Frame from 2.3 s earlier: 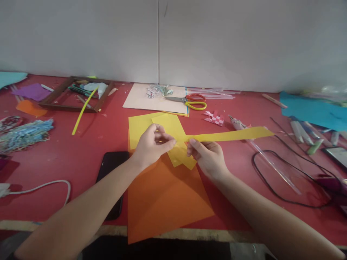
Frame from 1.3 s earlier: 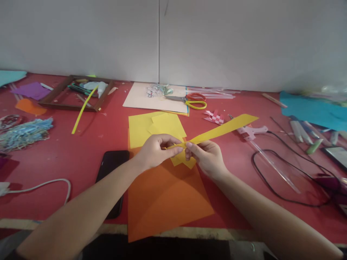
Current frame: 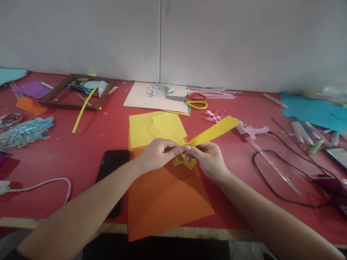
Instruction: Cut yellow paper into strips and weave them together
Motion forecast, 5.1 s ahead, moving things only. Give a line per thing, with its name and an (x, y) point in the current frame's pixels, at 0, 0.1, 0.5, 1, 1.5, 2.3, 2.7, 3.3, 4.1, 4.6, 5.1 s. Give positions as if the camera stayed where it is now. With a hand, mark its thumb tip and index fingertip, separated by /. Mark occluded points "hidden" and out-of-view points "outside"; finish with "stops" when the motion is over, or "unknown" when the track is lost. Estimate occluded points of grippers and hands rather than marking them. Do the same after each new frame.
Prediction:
long yellow paper strip: (200, 139) (200, 139) (200, 139) (193, 140) (189, 147) (181, 149) (173, 161) (172, 160) (169, 160) (172, 165) (171, 165)
left hand: (185, 149)/(184, 157) (185, 149)/(184, 156) (184, 149)/(182, 158) (185, 148)/(180, 161) (187, 152)/(184, 163) (183, 152)/(180, 163) (188, 154)/(183, 163) (187, 153)/(175, 163) (187, 156)/(189, 139) (189, 167)/(193, 139) (189, 167)/(192, 138)
right hand: (185, 145)/(186, 152) (185, 146)/(185, 152) (186, 144)/(186, 150) (192, 140)/(193, 148) (186, 149)/(190, 155) (200, 135)/(204, 142) (187, 145)/(191, 152) (189, 140)/(192, 152) (188, 142)/(188, 146) (188, 142)/(193, 146) (195, 135)/(197, 140)

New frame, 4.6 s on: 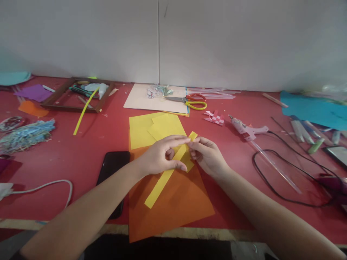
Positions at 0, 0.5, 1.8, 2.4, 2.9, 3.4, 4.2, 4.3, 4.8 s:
long yellow paper strip: (172, 165) (171, 166) (195, 187) (193, 169) (195, 180) (187, 158) (178, 146) (175, 143) (168, 136)
left hand: (188, 168)/(192, 140) (189, 168)/(192, 138) (181, 155)/(179, 159) (182, 149)/(178, 154) (185, 153)/(179, 158) (173, 136)/(171, 143) (185, 151)/(176, 152) (184, 147)/(176, 150) (172, 130)/(165, 138)
right hand: (188, 142)/(192, 146) (194, 136)/(196, 141) (183, 151)/(184, 154) (185, 149)/(187, 150) stops

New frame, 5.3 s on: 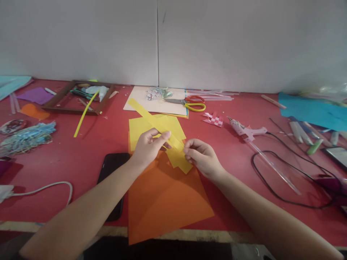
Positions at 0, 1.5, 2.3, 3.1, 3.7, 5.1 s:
long yellow paper strip: (160, 129) (181, 159) (181, 159) (192, 191) (193, 188) (193, 185)
left hand: (173, 132)/(167, 139) (175, 144)/(172, 128) (177, 141)/(172, 139) (182, 150)/(179, 152) (180, 150)/(180, 156) (179, 147)/(178, 151)
right hand: (183, 149)/(186, 150) (180, 152)/(184, 163) (182, 150)/(186, 152) (182, 147)/(183, 151) (182, 149)/(183, 153) (183, 148)/(185, 153)

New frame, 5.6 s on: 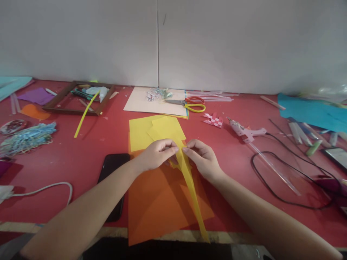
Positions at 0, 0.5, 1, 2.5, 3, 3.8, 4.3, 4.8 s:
long yellow paper strip: (191, 185) (192, 192) (182, 191) (189, 182) (187, 176) (186, 174) (187, 175) (190, 174)
left hand: (180, 147)/(178, 154) (180, 145)/(177, 153) (183, 150)/(179, 155) (184, 153)/(184, 156) (183, 151)/(178, 156) (182, 149)/(176, 155) (182, 149)/(179, 153) (183, 153)/(181, 157)

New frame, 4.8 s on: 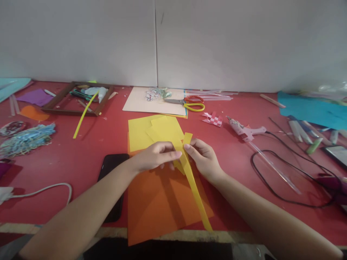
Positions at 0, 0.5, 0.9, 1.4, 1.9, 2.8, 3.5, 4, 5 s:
long yellow paper strip: (189, 173) (183, 167) (184, 169) (181, 164) (183, 163) (187, 159) (182, 159) (183, 157) (182, 156)

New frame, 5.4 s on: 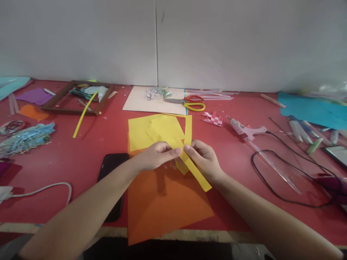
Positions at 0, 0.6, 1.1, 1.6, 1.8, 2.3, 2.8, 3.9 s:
long yellow paper strip: (184, 154) (181, 150) (181, 149) (180, 147) (178, 145) (178, 143) (178, 143) (180, 141)
left hand: (185, 152)/(183, 160) (182, 155)/(185, 157) (184, 153)/(185, 153) (186, 156)/(183, 160) (184, 153)/(183, 156) (184, 153)/(186, 154) (187, 159)/(186, 162) (184, 155)/(180, 161)

